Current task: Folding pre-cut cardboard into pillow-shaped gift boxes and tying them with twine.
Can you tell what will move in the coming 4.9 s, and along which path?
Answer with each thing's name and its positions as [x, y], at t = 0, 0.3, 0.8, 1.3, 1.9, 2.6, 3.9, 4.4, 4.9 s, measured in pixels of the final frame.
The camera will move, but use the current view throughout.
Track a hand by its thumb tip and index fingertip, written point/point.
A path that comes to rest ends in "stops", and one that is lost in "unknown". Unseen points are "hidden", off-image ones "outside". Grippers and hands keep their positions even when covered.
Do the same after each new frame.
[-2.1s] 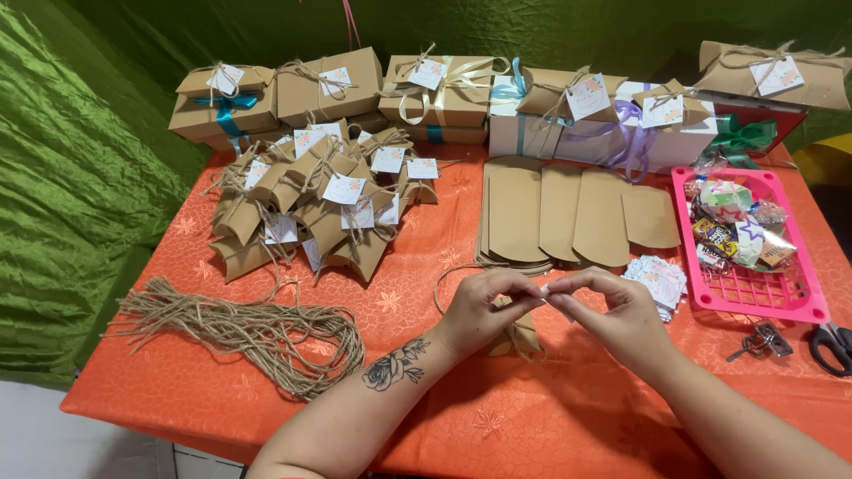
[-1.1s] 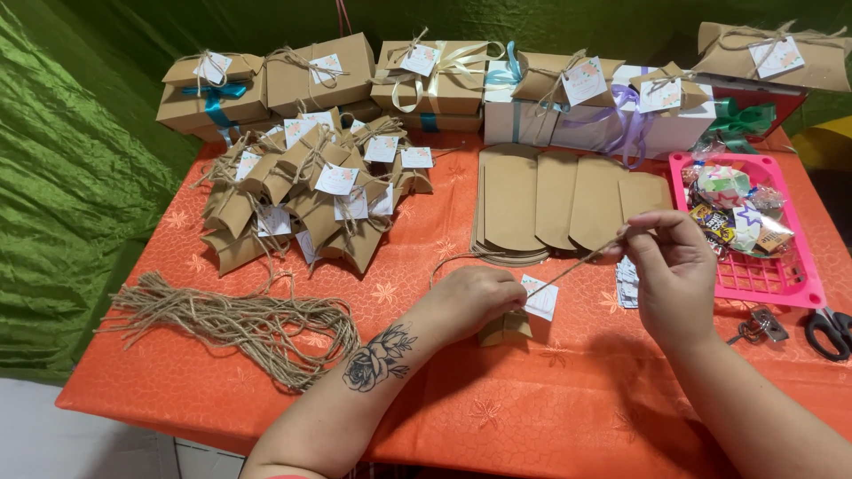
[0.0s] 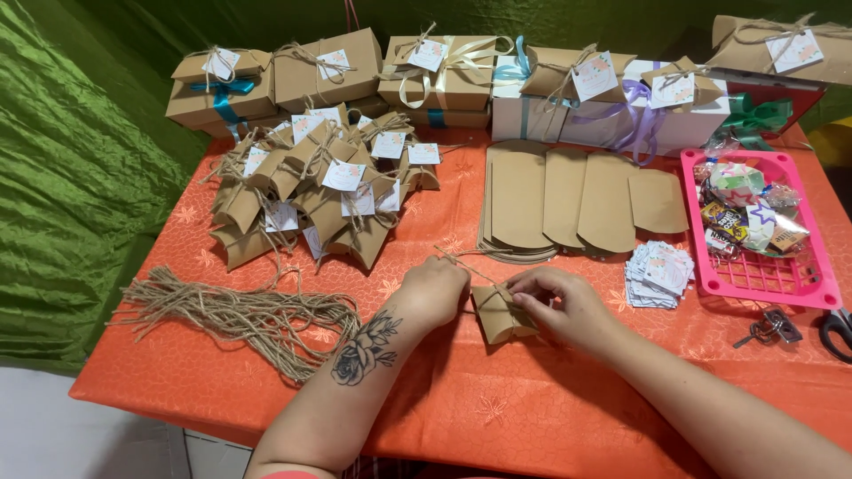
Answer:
piece of jute twine: [490, 286] [482, 294] [509, 299] [516, 291] [494, 297] [509, 295] [508, 284] [518, 295] [517, 292]
left hand: [449, 303]/[455, 296] [466, 297]/[461, 296] [504, 303]/[506, 299] [538, 283]/[547, 281] [466, 265]/[466, 259] [503, 302]/[499, 297] [499, 286]/[495, 279] [509, 317]/[507, 292] [507, 323]/[504, 287]
right hand: [516, 297]/[513, 292] [503, 314]/[508, 309] [506, 307]/[511, 305] [506, 306]/[525, 305] [505, 306]/[506, 301] [510, 299]/[523, 304] [521, 287]/[528, 297] [527, 298]/[531, 314] [561, 294]/[568, 308]

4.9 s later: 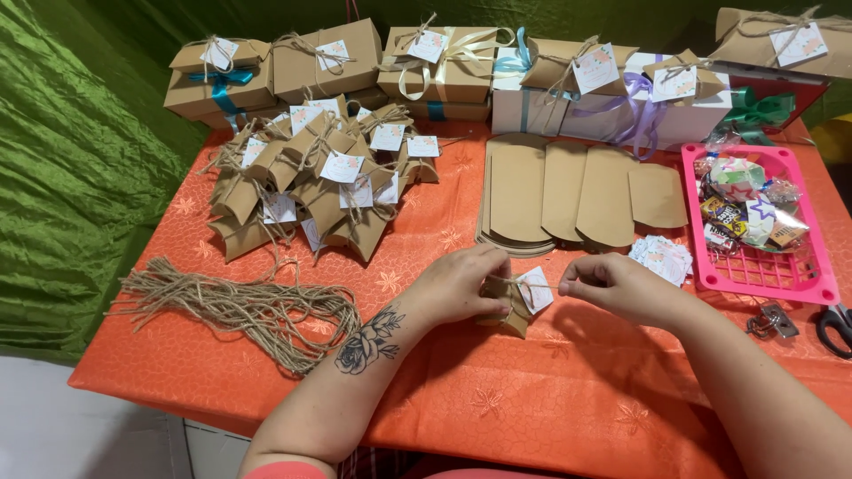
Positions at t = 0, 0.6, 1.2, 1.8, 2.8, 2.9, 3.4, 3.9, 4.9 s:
small kraft pillow box: [507, 307] [516, 305] [520, 310] [531, 312] [534, 319] [534, 319] [534, 319] [528, 313] [523, 311]
piece of jute twine: [516, 283] [519, 295] [523, 301] [533, 300] [540, 282] [539, 281] [539, 290] [531, 290] [525, 293]
left hand: [506, 314]/[503, 279] [490, 295]/[480, 286] [494, 306]/[489, 291] [521, 312]/[518, 297] [532, 290]/[539, 258] [529, 292]/[532, 279] [537, 299]/[537, 288] [525, 294]/[526, 290] [513, 295]/[518, 288]
right hand: [561, 286]/[567, 300] [576, 303]/[574, 313] [581, 307]/[584, 316] [579, 301]/[586, 313] [537, 276]/[535, 300] [538, 275]/[536, 301] [540, 276]/[533, 282] [536, 296]/[540, 264] [533, 302]/[542, 299]

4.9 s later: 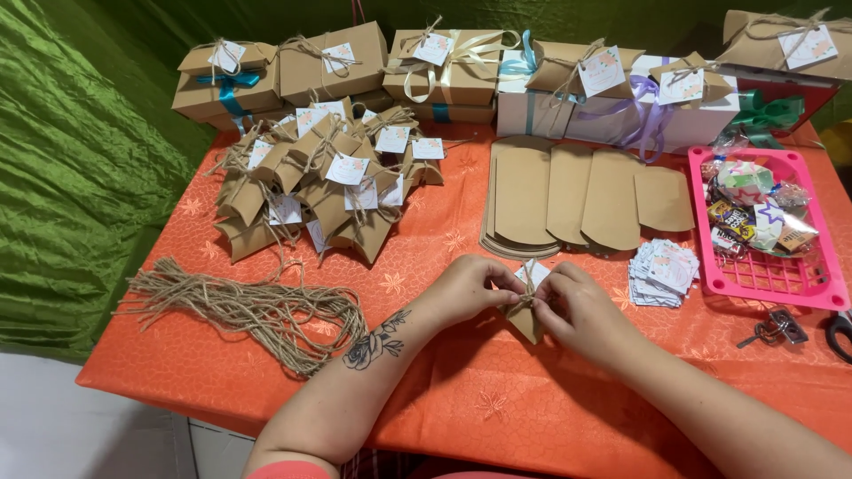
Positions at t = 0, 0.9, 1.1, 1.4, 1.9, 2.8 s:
small kraft pillow box: [526, 315] [519, 310] [525, 307] [522, 303] [525, 271] [361, 94]
white printed gift tag: [532, 274] [532, 274] [559, 296] [558, 298] [547, 304] [389, 112]
piece of jute twine: [527, 297] [522, 305] [526, 301] [526, 299] [527, 269] [354, 83]
left hand: [516, 299]/[521, 292] [506, 286]/[507, 281] [487, 272]/[487, 263] [507, 301]/[496, 304] [498, 260]/[510, 259] [337, 72]/[351, 84]
right hand: [536, 306]/[545, 303] [534, 329]/[548, 334] [560, 281]/[563, 279] [550, 336]/[538, 264] [525, 301]/[544, 239] [530, 304]/[523, 266]

